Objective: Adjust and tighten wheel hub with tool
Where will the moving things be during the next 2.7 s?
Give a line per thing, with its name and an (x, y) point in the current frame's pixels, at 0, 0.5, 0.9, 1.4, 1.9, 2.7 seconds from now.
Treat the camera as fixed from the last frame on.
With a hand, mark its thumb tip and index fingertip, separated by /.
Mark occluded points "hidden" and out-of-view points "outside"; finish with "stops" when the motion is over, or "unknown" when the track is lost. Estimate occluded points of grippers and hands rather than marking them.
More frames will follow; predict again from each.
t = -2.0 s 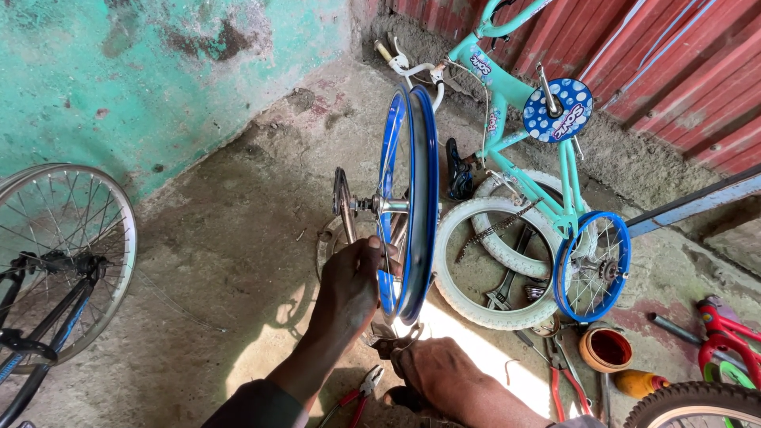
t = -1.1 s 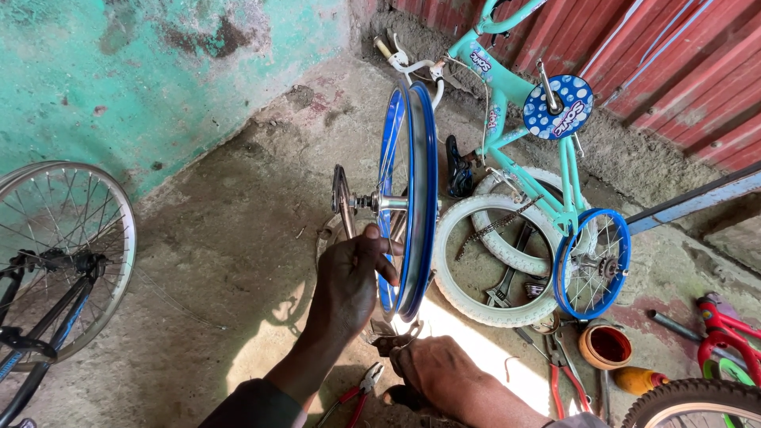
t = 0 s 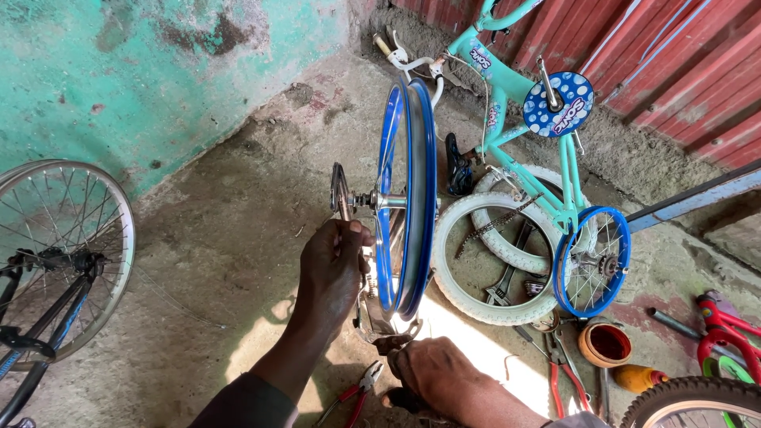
left hand: (356, 221)/(369, 240) (376, 230)/(388, 239) (345, 214)/(371, 235) (353, 223)/(374, 239) (350, 219)/(378, 242) (357, 222)/(379, 246)

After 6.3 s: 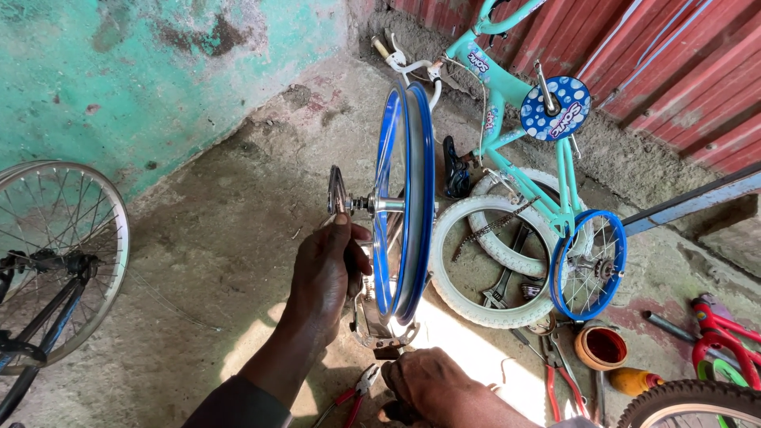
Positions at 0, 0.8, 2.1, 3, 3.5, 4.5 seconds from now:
left hand: (343, 216)/(366, 237) (362, 232)/(369, 238) (349, 225)/(365, 235) (378, 239)/(383, 254) (354, 224)/(382, 254) (356, 229)/(375, 247)

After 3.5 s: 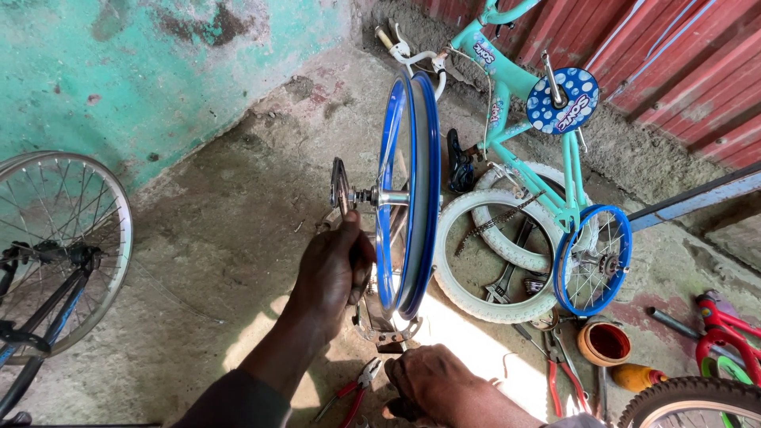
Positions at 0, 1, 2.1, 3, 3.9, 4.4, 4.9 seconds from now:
silver open-ended wrench: hidden hidden hidden hidden (422, 327) (460, 200) (455, 206)
left hand: (358, 216)/(386, 247) (359, 221)/(378, 240) (360, 213)/(368, 210) (388, 228)/(381, 175) (374, 216)/(387, 178) (376, 225)/(375, 192) (367, 229)/(372, 201)
right hand: (387, 405)/(413, 385) (386, 401)/(414, 383) (407, 358)/(418, 365) (417, 326)/(412, 334) (421, 330)/(420, 335) (450, 215)/(463, 187) (440, 221)/(453, 181)

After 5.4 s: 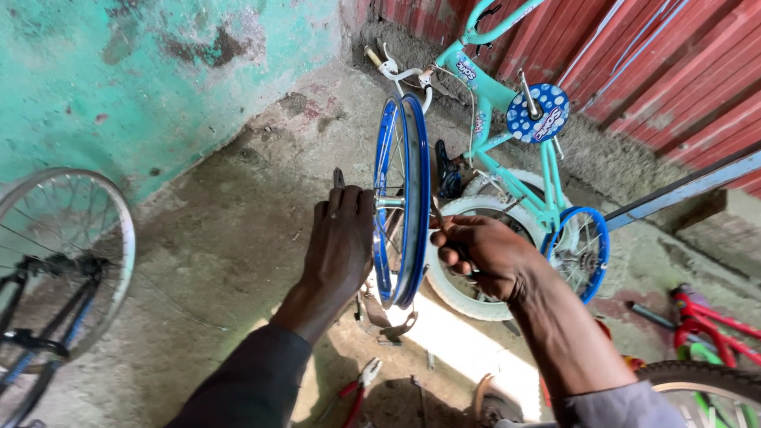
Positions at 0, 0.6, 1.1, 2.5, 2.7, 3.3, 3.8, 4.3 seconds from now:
blue spoked wheel with chrome hub: (401, 203) (401, 203) (401, 203) (422, 219) (422, 228) (419, 240) (402, 246) (397, 246)
silver open-ended wrench: (439, 220) (439, 219) (479, 240) (457, 244) (459, 246) (467, 262) (438, 231) (443, 233)
left hand: (363, 242)/(369, 210) (367, 245)/(376, 203) (361, 228)/(372, 202) (369, 207)/(385, 207) (369, 212)/(386, 214) (362, 219)/(382, 223) (352, 221)/(372, 224) (350, 226)/(367, 228)
right hand: (453, 228)/(437, 232) (442, 224)/(434, 231) (460, 191)/(454, 208) (443, 214)/(444, 225) (444, 219)/(443, 229) (448, 220)/(442, 235) (416, 256)/(420, 232) (421, 254)/(427, 237)

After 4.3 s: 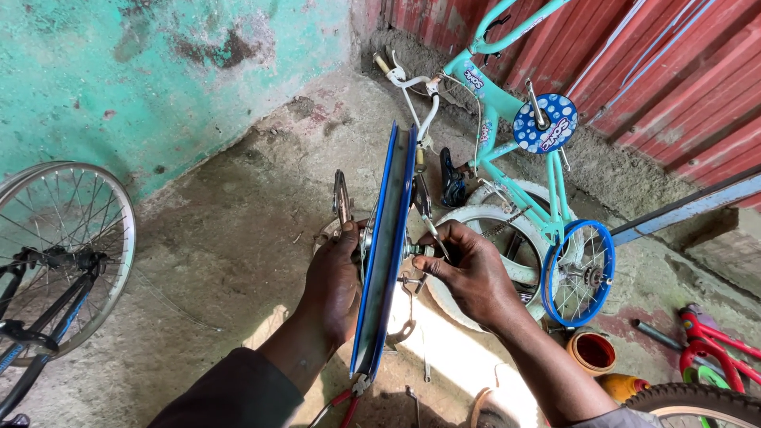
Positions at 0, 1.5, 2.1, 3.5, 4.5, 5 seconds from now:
blue spoked wheel with chrome hub: (385, 250) (437, 230) (411, 233) stops
silver open-ended wrench: (438, 240) (448, 235) (457, 227) (451, 255) stops
left hand: (345, 230)/(363, 232) (380, 234)/(381, 212) (386, 239)/(363, 223) (360, 214)/(358, 228) stops
right hand: (414, 260)/(422, 244) (450, 238)/(452, 228) (419, 230)/(432, 221) (428, 215)/(421, 235) (425, 225)/(424, 243) (418, 224)/(420, 241)

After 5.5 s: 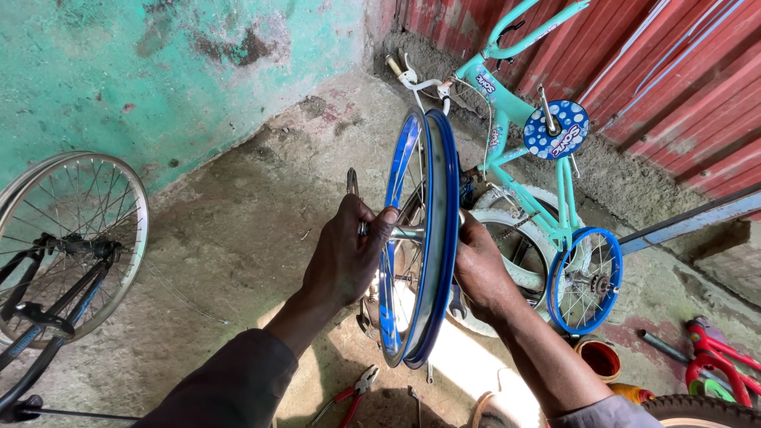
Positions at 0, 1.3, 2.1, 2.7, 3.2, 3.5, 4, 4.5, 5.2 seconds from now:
blue spoked wheel with chrome hub: (419, 235) (422, 234) (420, 233) (419, 232) (420, 233) (420, 233) (419, 234) (412, 235) (359, 240)
left hand: (391, 212)/(372, 225) (373, 208)/(372, 226) (375, 208)/(372, 224) (376, 210)/(373, 224) (376, 211)/(374, 224) (377, 211)/(374, 225) (376, 213)/(373, 225) (398, 238)/(380, 215) (380, 219)/(369, 224)
right hand: (428, 218)/(429, 228) (438, 223)/(432, 229) (434, 222)/(429, 232) (435, 218)/(431, 234) (435, 218)/(432, 235) (435, 220)/(435, 238) (437, 216)/(438, 239) (423, 226)/(429, 233) (455, 318)/(448, 327)

